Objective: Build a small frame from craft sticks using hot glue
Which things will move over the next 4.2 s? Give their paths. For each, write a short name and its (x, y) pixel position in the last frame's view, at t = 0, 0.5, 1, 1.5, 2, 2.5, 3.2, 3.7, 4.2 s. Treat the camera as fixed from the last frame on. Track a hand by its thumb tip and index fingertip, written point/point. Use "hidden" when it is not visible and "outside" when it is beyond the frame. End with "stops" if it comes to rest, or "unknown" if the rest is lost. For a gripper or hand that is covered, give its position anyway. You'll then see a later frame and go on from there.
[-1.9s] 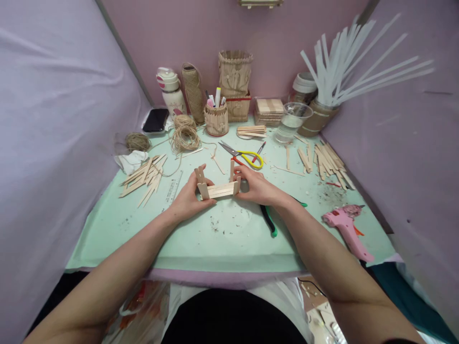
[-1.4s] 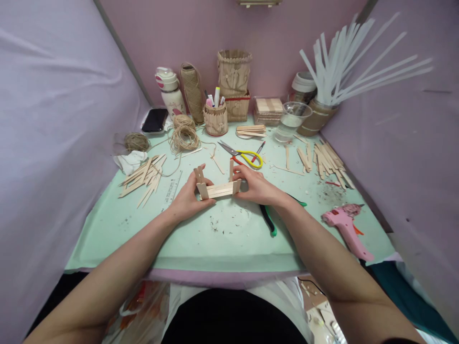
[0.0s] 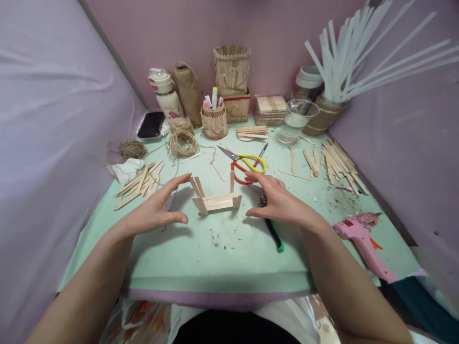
short wooden craft stick: (218, 172) (218, 174) (242, 161) (249, 148) (241, 152) (239, 153) (235, 157) stops
pink hot glue gun: (361, 236) (361, 236) (361, 236) (361, 236) (361, 236) (361, 234) (308, 191) (276, 189) (274, 187)
left hand: (192, 213)/(191, 175) (216, 171)/(218, 172) (233, 152)/(233, 157) (241, 146)/(241, 138) (242, 139)/(239, 148) (240, 140)/(237, 147) (237, 148)/(235, 152) (237, 151)/(235, 155) (237, 154)/(235, 155)
right hand: (248, 211)/(244, 176) (252, 193)/(249, 179) (255, 171)/(253, 172) (257, 161)/(258, 169) (288, 184)/(287, 188) (343, 236)/(366, 247) (293, 191)/(287, 202) (262, 188)/(263, 204) (262, 190)/(262, 204)

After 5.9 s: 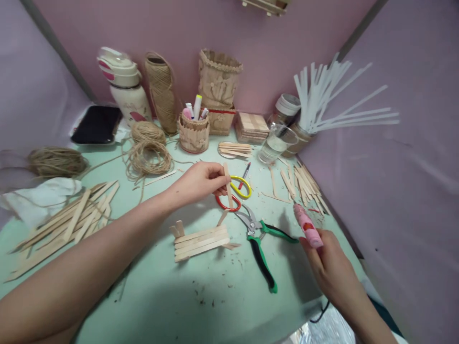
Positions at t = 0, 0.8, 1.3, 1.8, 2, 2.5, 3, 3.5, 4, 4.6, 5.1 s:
short wooden craft stick: (229, 187) (230, 195) (231, 209) (227, 215) (227, 216) (227, 219) (227, 220) (227, 217) stops
left hand: (232, 179)/(229, 187) (233, 190)/(230, 198) (221, 203)/(227, 204) (211, 205)/(223, 210) (212, 204)/(223, 208) (209, 186)/(216, 169) (187, 285)/(180, 203) (197, 268)/(190, 217) (196, 264)/(191, 214) (193, 258)/(194, 219) (197, 266)/(191, 216)

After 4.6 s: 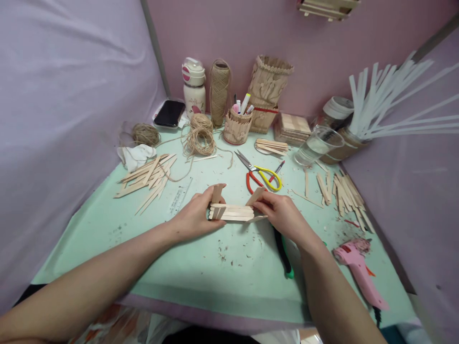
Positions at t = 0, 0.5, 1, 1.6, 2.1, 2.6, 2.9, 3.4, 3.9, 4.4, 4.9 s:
left hand: (222, 220)/(227, 190) (225, 226)/(225, 187) (224, 224)/(224, 183) (223, 224)/(222, 183) (221, 224)/(223, 184) (222, 225)/(223, 184) (221, 224)/(223, 185) (220, 223)/(223, 185) (220, 223)/(225, 192) (221, 222)/(222, 203) (220, 222)/(223, 205)
right hand: (255, 203)/(254, 210) (254, 205)/(251, 208) (259, 225)/(250, 198) (250, 222)/(248, 195) (248, 218)/(252, 184) (249, 219)/(252, 183) (249, 222)/(253, 183) (249, 223)/(254, 183) (251, 223)/(246, 196) (251, 223)/(248, 203) (250, 222)/(247, 201)

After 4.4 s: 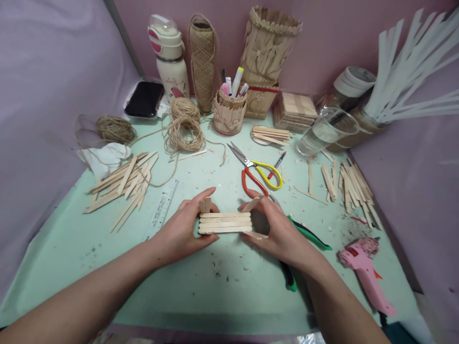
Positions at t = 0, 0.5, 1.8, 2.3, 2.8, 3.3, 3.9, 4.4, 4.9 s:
left hand: (213, 233)/(214, 212) (213, 233)/(214, 214) (138, 95)/(146, 107) unknown
right hand: (248, 232)/(243, 210) (247, 231)/(242, 208) (248, 229)/(242, 193) (247, 230)/(240, 193) (249, 230)/(240, 194) (248, 229)/(243, 192) (249, 228)/(244, 194) (251, 227)/(246, 195) (249, 229)/(242, 205)

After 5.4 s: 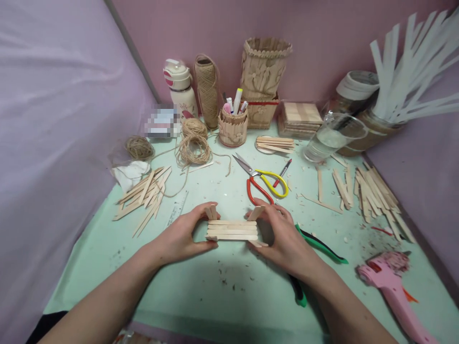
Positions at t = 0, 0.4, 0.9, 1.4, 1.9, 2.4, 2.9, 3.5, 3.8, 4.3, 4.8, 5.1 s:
right hand: (254, 238)/(249, 216) (254, 237)/(248, 202) (254, 236)/(251, 197) (255, 236)/(252, 200) (255, 238)/(251, 201) (252, 238)/(251, 200) (252, 237)/(252, 200) (253, 241)/(253, 201) (256, 238)/(255, 198) (258, 237)/(256, 197) (253, 238)/(252, 200) (253, 237)/(253, 199)

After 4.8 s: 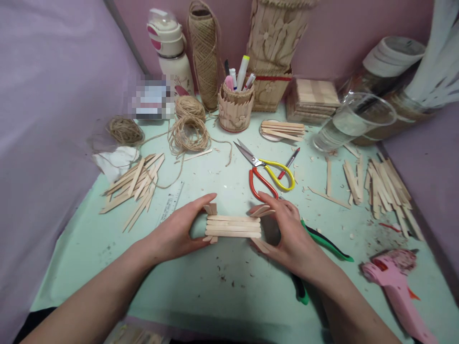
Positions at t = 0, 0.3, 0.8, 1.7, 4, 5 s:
left hand: (212, 238)/(213, 195) (211, 239)/(213, 196) (210, 237)/(213, 196) (181, 233)/(184, 187) (193, 204)/(194, 198) (196, 207)/(199, 199)
right hand: (255, 235)/(255, 194) (254, 233)/(256, 194) (254, 232)/(256, 194) (302, 269)/(326, 224) (307, 337)/(302, 333) (346, 178)/(351, 173)

